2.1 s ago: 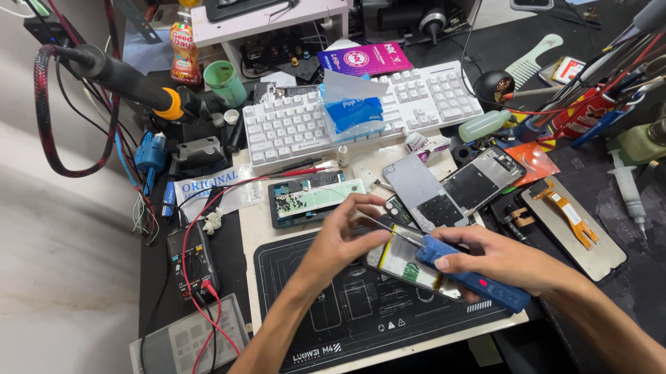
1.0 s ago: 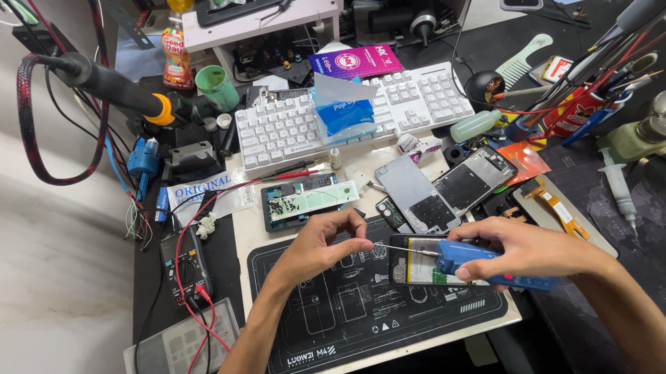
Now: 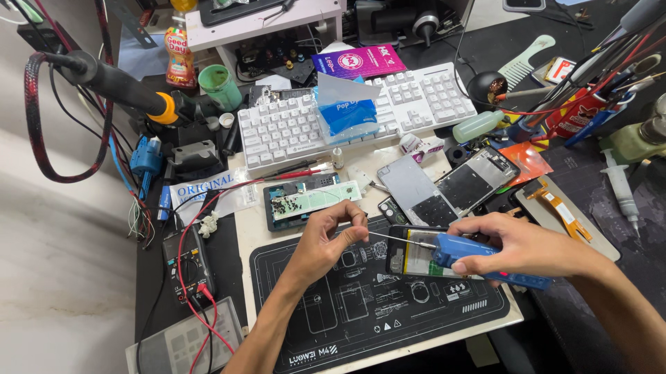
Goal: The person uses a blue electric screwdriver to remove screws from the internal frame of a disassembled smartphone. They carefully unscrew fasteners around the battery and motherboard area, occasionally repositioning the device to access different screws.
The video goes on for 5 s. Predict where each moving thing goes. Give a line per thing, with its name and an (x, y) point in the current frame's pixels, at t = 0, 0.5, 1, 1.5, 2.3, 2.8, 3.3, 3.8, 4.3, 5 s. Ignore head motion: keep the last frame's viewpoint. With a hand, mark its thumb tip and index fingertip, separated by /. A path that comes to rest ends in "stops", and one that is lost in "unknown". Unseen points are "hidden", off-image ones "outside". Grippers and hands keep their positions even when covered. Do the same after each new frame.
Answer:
blue electric screwdriver: (485, 261) (480, 260) (475, 260) (483, 258) (479, 261) (476, 262) (488, 268) (491, 267) (482, 255) (443, 265)
smartphone frame with exposed battery: (433, 253) (428, 247) (424, 244) (431, 243) (428, 242) (428, 242) (433, 260) (435, 265) (421, 241) (385, 244)
left hand: (370, 232)/(359, 236) (365, 222)/(356, 227) (353, 214)/(347, 219) (373, 229)/(374, 220) (359, 221)/(359, 216) (359, 223)/(358, 220) (360, 234)/(360, 237) (361, 228)/(359, 234) (374, 231)/(358, 242) (382, 230)/(381, 199)
right hand: (451, 272)/(444, 246) (438, 272)/(437, 252) (434, 269)/(437, 254) (442, 267)/(440, 246) (437, 269)/(436, 245) (435, 270)/(436, 237) (462, 279)/(449, 254) (464, 264)/(445, 248) (464, 233)/(429, 240) (429, 224)/(393, 247)

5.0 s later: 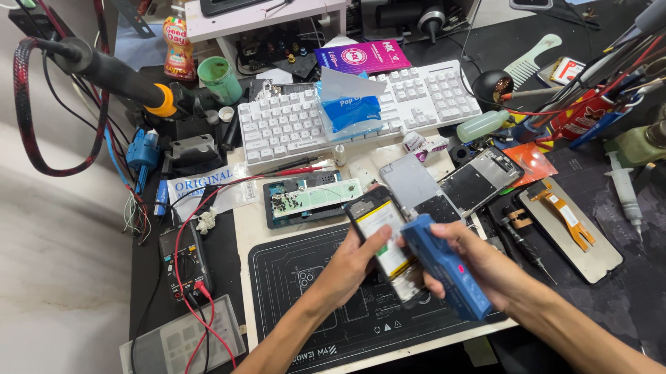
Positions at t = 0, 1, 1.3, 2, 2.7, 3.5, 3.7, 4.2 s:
blue electric screwdriver: (445, 267) (432, 248) (431, 254) (428, 254) (426, 252) (420, 252) stops
smartphone frame with exposed battery: (387, 244) (364, 253) (366, 255) (366, 258) (369, 258) (363, 254) stops
left hand: (384, 230)/(384, 199) (365, 229)/(374, 191) (378, 230)/(378, 198) (371, 217)/(380, 200) (375, 221)/(385, 205) (364, 212)/(373, 196) stops
right hand: (432, 225)/(394, 247) (414, 267)/(419, 248) (419, 270)/(421, 234) (414, 274)/(420, 229) (413, 269)/(418, 231) (408, 270)/(413, 230) (405, 270)/(412, 228) (405, 273)/(409, 236)

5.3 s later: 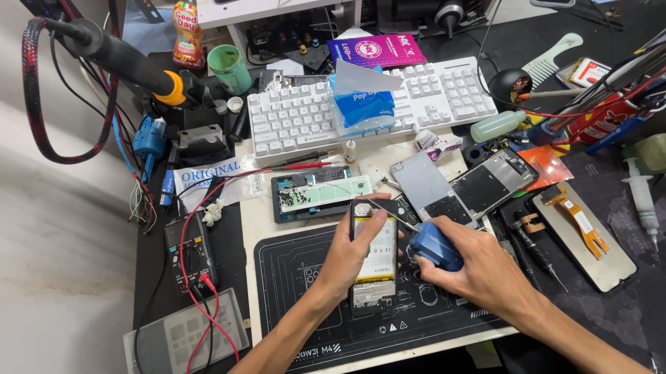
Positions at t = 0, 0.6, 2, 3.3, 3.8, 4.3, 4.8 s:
blue electric screwdriver: (435, 247) (429, 256) (444, 247) (433, 262) (430, 268) stops
left hand: (382, 214)/(391, 199) (380, 214)/(388, 196) (351, 202)/(392, 199) (344, 202)/(384, 196) (343, 201)/(383, 196) (340, 199)/(380, 193) (340, 199)/(380, 191)
right hand: (422, 263)/(431, 232) (417, 274)/(422, 235) (425, 264)/(435, 228) (417, 282)/(424, 245) (418, 288)/(422, 251) (416, 296)/(417, 255) (416, 293)/(417, 255)

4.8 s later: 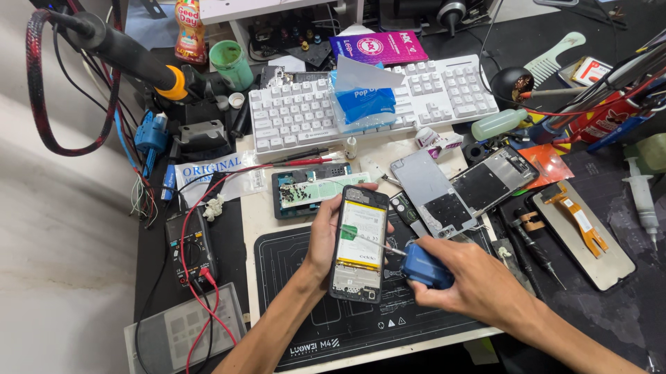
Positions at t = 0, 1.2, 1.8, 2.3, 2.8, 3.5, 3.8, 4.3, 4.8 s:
blue electric screwdriver: (427, 266) (422, 272) (422, 277) (420, 277) (417, 287) (414, 292) (414, 294) (404, 297) (405, 280)
smartphone frame with exposed battery: (359, 244) (356, 240) (355, 238) (353, 235) (346, 230) (329, 222) (326, 221) (321, 222) (342, 227)
left hand: (339, 194)/(379, 187) (330, 193)/(370, 185) (331, 192)/(370, 182) (325, 188)/(363, 177) (310, 186)/(348, 171) (286, 190)/(318, 163) (279, 190)/(311, 162) (270, 201)/(295, 167) (296, 200)/(326, 169)
right hand: (414, 288)/(416, 251) (406, 295)/(411, 254) (407, 300)/(410, 261) (409, 300)/(406, 253) (408, 310)/(403, 265) (403, 315)/(404, 263) (401, 318)/(404, 270) (391, 318)/(392, 275) (392, 300)/(396, 272)

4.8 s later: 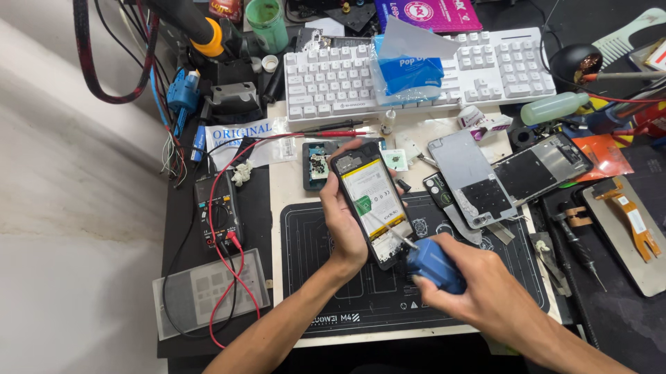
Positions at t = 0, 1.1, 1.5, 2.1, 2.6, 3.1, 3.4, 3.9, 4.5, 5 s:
blue electric screwdriver: (435, 266) (484, 264) (491, 263) (538, 287) (550, 286) (571, 284) (568, 283) (567, 280) (556, 281) (565, 280)
smartphone frame with exposed battery: (375, 205) (432, 268) (441, 264) (485, 279) (500, 274) (520, 271) (521, 271) (518, 268) (504, 274) (503, 277)
left hand: (331, 172)/(363, 143) (408, 189)/(410, 186) (395, 174)/(398, 173) (357, 154)/(361, 158) (448, 191)/(451, 175) (483, 181)/(478, 174) (473, 184)/(466, 179) (470, 189)/(462, 178) (460, 187)/(458, 199) (452, 177)/(452, 191)
right hand: (420, 284)/(426, 256) (463, 249)/(433, 240) (464, 249)/(441, 241) (504, 272)/(486, 246) (517, 277)/(501, 249) (534, 273)/(519, 247) (531, 273)/(519, 251) (527, 271)/(517, 248) (527, 281)/(510, 251) (547, 270)/(510, 247)

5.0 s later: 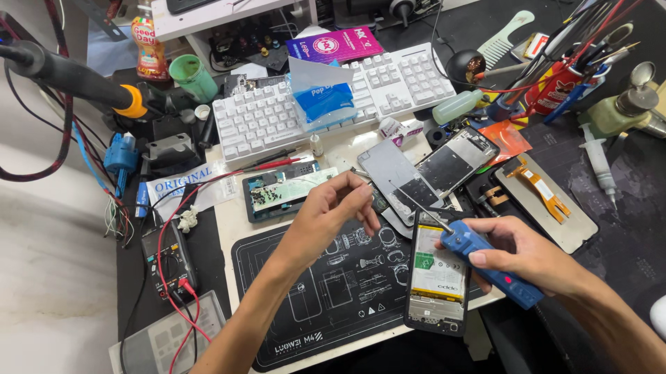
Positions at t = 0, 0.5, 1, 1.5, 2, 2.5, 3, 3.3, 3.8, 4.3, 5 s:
blue electric screwdriver: (489, 263) (489, 263) (504, 262) (509, 267) (499, 272) (488, 244) (417, 230) (412, 259) stops
smartphone frame with exposed battery: (439, 272) (455, 260) (477, 258) (464, 269) (449, 288) (432, 247) (365, 212) (347, 206) (344, 204) stops
left hand: (367, 190)/(372, 203) (385, 201)/(381, 195) (393, 210)/(388, 201) (381, 212)/(383, 217) (376, 218)/(377, 222) (372, 215)/(362, 241) (338, 189)/(386, 197) (318, 188)/(365, 190) (314, 187)/(362, 189) stops
right hand: (470, 258)/(443, 242) (460, 273)/(457, 242) (470, 280)/(479, 245) (489, 282)/(474, 240) (499, 275)/(457, 255) (492, 225)/(448, 220) (404, 252)/(395, 208) (394, 283)/(399, 232) stops

